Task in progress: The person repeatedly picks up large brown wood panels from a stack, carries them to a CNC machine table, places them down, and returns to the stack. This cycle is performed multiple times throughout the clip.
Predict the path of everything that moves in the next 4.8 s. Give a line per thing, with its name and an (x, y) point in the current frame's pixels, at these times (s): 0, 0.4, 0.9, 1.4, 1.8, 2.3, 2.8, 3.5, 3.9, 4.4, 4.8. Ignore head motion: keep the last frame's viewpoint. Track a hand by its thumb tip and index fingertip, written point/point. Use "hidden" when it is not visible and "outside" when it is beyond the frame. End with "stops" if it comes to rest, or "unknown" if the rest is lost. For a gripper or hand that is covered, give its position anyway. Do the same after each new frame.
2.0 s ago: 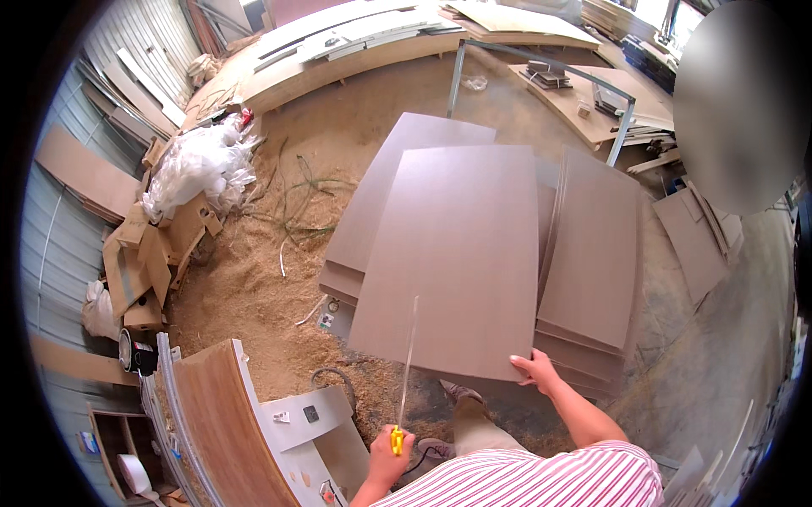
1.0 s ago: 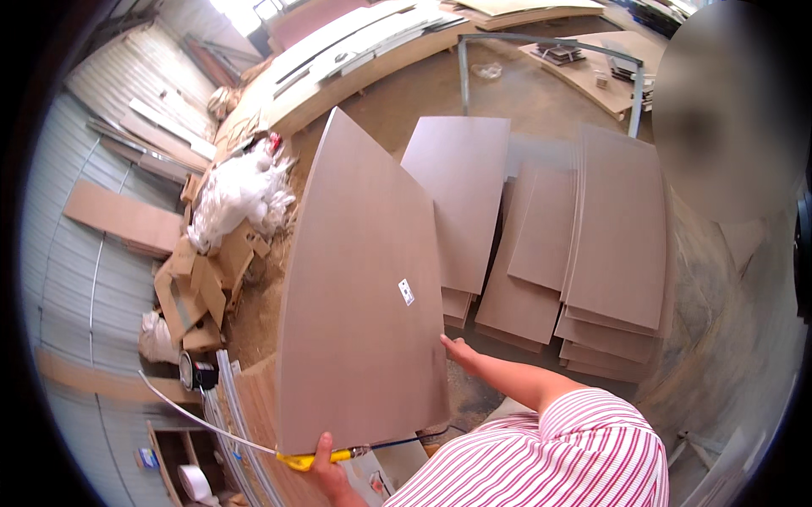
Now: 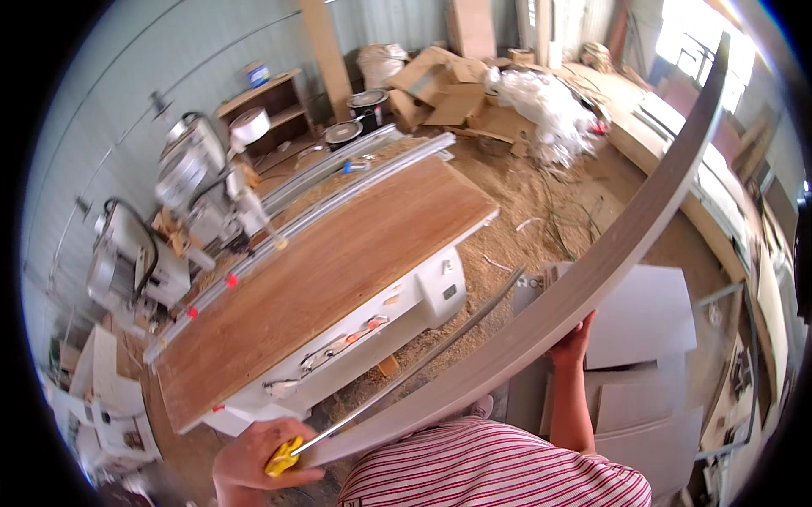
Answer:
large brown wood panel: (577, 294) (267, 255) (335, 337) (357, 311) (356, 293) (345, 279) (348, 280) (349, 280) (347, 280) (363, 279) (360, 279)
yellow air blow gun with long nozzle: (284, 456) (215, 419) (317, 462) (346, 439) (341, 419) (325, 405) (295, 441) (297, 438) (299, 448) (299, 466) (306, 432)
left hand: (323, 479)/(314, 442) (236, 413)/(221, 393) (295, 450)/(306, 442) (323, 431)/(332, 431) (321, 408)/(324, 408) (307, 398)/(309, 399) (304, 435)/(303, 433) (305, 432)/(306, 436) (312, 442)/(318, 448) (299, 456)/(306, 456) (315, 421)/(319, 422)
right hand: (593, 312)/(568, 301) (549, 227)/(537, 215) (315, 264)/(338, 243) (339, 262)/(338, 238) (436, 328)/(401, 317) (428, 315)/(389, 297) (411, 329)/(383, 299) (412, 324)/(384, 300) (406, 325)/(391, 298) (486, 248)/(502, 238) (484, 243)/(494, 252)

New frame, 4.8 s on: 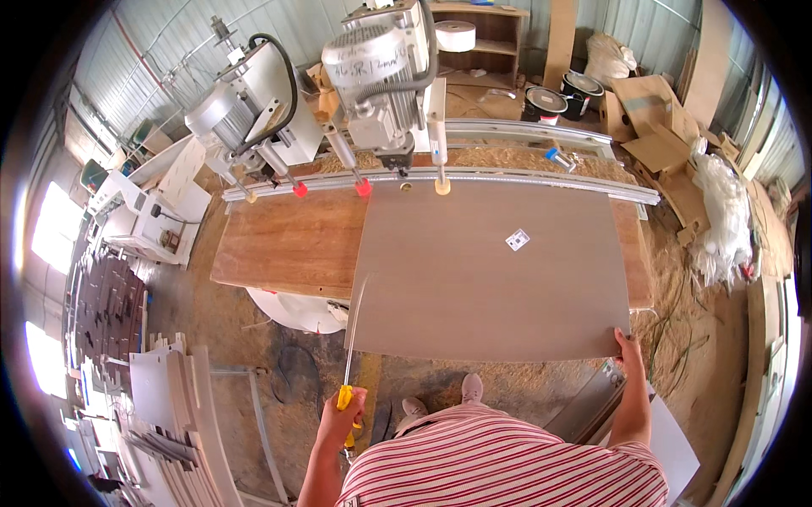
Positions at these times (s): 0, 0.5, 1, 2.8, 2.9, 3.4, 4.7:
large brown wood panel: (492, 269) (417, 266) (326, 263) (322, 265) (323, 265) (323, 263) (241, 418)
yellow air blow gun with long nozzle: (345, 398) (345, 392) (288, 405) (270, 416) (275, 420) (278, 382) (265, 505)
left hand: (361, 396)/(364, 396) (362, 394)/(363, 393) (303, 406)/(306, 405) (281, 418)/(282, 413) (283, 421)/(285, 415) (278, 367)/(280, 371) (252, 495)/(254, 497)
right hand: (618, 330)/(617, 341) (534, 333)/(540, 347) (424, 326)/(437, 342) (446, 325)/(434, 338) (447, 324)/(433, 338) (417, 314)/(422, 310) (342, 334)/(353, 325)

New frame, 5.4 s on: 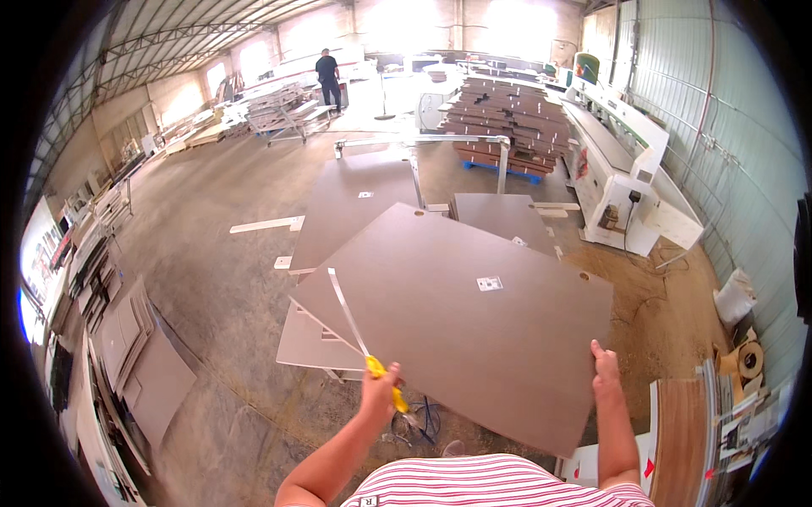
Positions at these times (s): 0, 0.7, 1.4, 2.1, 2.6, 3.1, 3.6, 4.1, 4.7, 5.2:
large brown wood panel: (463, 317) (372, 235) (393, 213) stops
yellow air blow gun with long nozzle: (382, 376) (315, 336) (336, 322) (501, 484) outside hidden hidden hidden hidden hidden
left hand: (396, 366)/(387, 365) (323, 336)/(313, 315) (342, 323)/(342, 312) (500, 499)/(497, 496) outside unknown
right hand: (596, 341)/(591, 347) (410, 296)/(404, 299) (406, 342)/(401, 350) outside outside outside unknown

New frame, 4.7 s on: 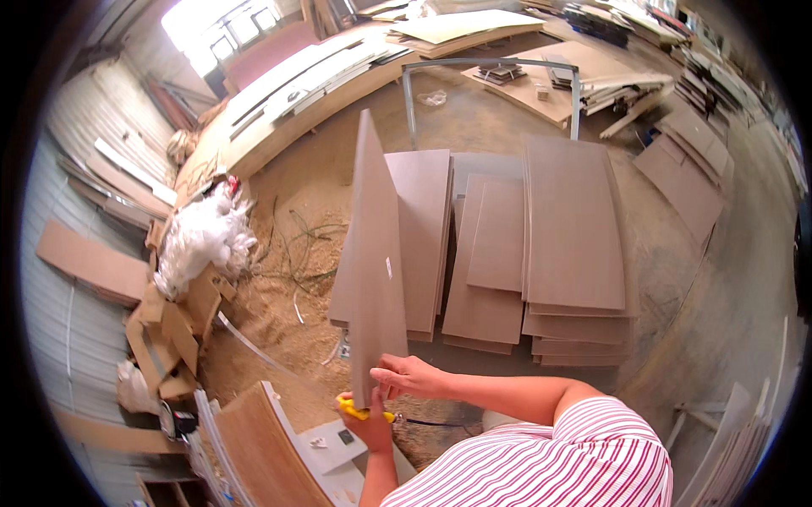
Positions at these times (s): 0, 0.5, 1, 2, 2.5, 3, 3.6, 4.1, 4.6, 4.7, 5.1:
large brown wood panel: (377, 260) (339, 311) (333, 401) outside outside outside outside outside outside stops
yellow air blow gun with long nozzle: (358, 409) (303, 478) outside outside outside outside outside outside outside outside outside
left hand: (379, 393)/(356, 394) (324, 452)/(291, 456) outside outside outside outside outside outside outside outside outside
right hand: (381, 369)/(391, 379) (406, 344)/(407, 360) (399, 345)/(389, 367) outside outside outside outside outside outside outside (347, 503)/(323, 500)

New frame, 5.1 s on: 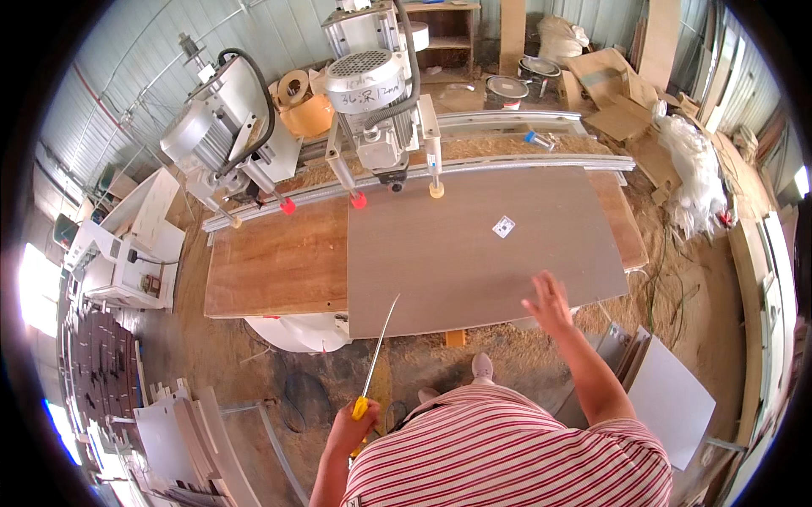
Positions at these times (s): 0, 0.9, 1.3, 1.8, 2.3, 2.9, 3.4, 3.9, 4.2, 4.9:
large brown wood panel: (482, 250) (481, 252) (440, 255) (340, 266) (322, 269) (323, 268) (329, 268) (332, 268) (323, 270) (373, 318)
yellow air blow gun with long nozzle: (360, 408) (365, 407) (372, 391) (322, 414) (309, 423) (313, 414) (306, 417) (319, 428) (288, 413) (338, 393)
left hand: (375, 407)/(374, 409) (383, 401)/(385, 400) (390, 389)/(390, 387) (339, 412)/(341, 410) (321, 422)/(325, 419) (326, 414)/(328, 418) (327, 418)/(328, 421) (330, 424)/(332, 425) (289, 395)/(290, 398) (328, 378)/(330, 379)
right hand: (527, 304)/(537, 276) (613, 275)/(614, 290) (570, 285)/(572, 302) (458, 302)/(462, 315) (435, 302)/(446, 316) (434, 303)/(443, 318) (439, 310)/(443, 318) (457, 305)/(442, 319) (435, 304)/(436, 307) (487, 318)/(489, 317)

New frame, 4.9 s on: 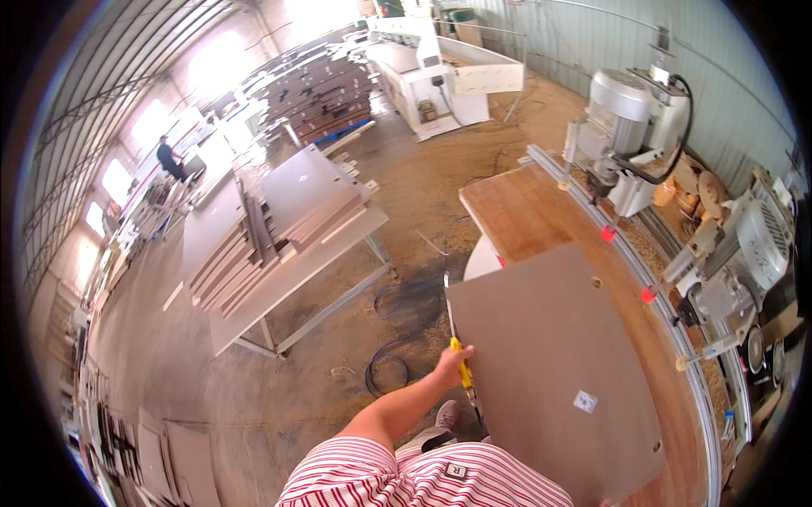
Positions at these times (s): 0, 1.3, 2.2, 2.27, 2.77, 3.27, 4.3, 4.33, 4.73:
large brown wood panel: (556, 374) (267, 243) (198, 224) (196, 225) (205, 219) (205, 219) hidden hidden hidden
yellow air blow gun with long nozzle: (461, 360) (232, 298) (196, 291) (196, 291) (199, 290) (280, 280) (459, 500) outside outside
left hand: (473, 346)/(471, 348) (231, 285)/(230, 287) (199, 289)/(191, 286) (199, 290)/(190, 284) (203, 286)/(200, 285) (289, 283)/(290, 284) (436, 499)/(440, 498) (440, 506)/(444, 506) outside
right hand: (578, 468)/(576, 467) (371, 213)/(378, 221) (227, 248)/(224, 256) (224, 248)/(222, 256) (257, 269)/(259, 277) (409, 422)/(408, 424) (390, 502)/(389, 497) (392, 506)/(390, 502) outside

